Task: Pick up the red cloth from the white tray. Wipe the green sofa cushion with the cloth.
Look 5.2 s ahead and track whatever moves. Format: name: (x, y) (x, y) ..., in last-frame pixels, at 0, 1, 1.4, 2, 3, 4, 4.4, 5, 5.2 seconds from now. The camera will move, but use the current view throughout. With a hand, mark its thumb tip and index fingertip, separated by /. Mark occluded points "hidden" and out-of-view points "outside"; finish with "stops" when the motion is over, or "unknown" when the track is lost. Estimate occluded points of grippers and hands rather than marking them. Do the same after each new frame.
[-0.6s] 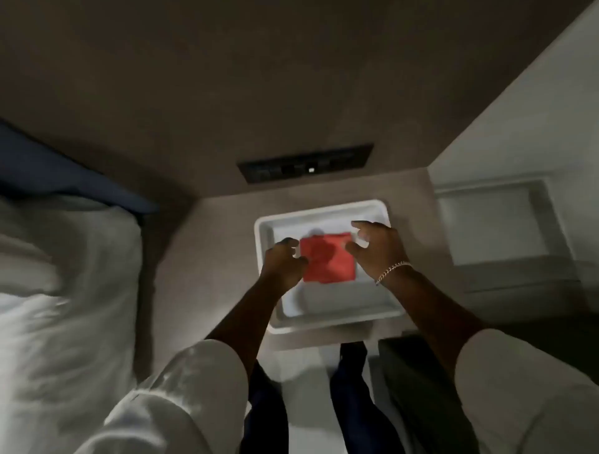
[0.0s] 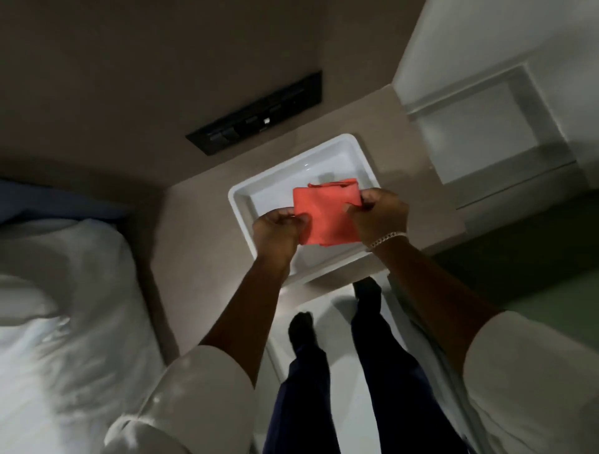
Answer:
red cloth: (328, 213) outside outside outside outside outside outside outside outside
left hand: (308, 222)/(306, 216) outside outside outside outside outside outside outside outside
right hand: (348, 206)/(351, 204) outside outside outside outside outside outside outside outside

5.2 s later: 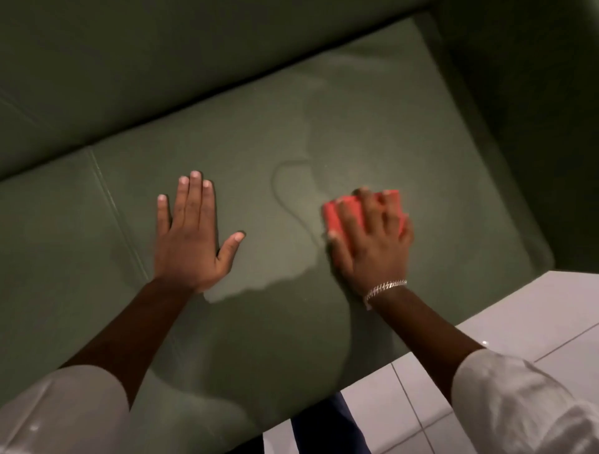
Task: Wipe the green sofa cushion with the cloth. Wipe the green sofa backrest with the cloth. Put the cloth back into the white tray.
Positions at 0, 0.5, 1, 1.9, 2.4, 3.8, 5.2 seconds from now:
red cloth: (365, 221) (342, 171) (339, 173) outside outside outside hidden
left hand: (238, 231)/(204, 185) (227, 200)/(192, 157) (100, 96)/outside unknown
right hand: (335, 231)/(345, 201) (305, 175)/(319, 145) (325, 183)/(331, 163) outside outside outside unknown

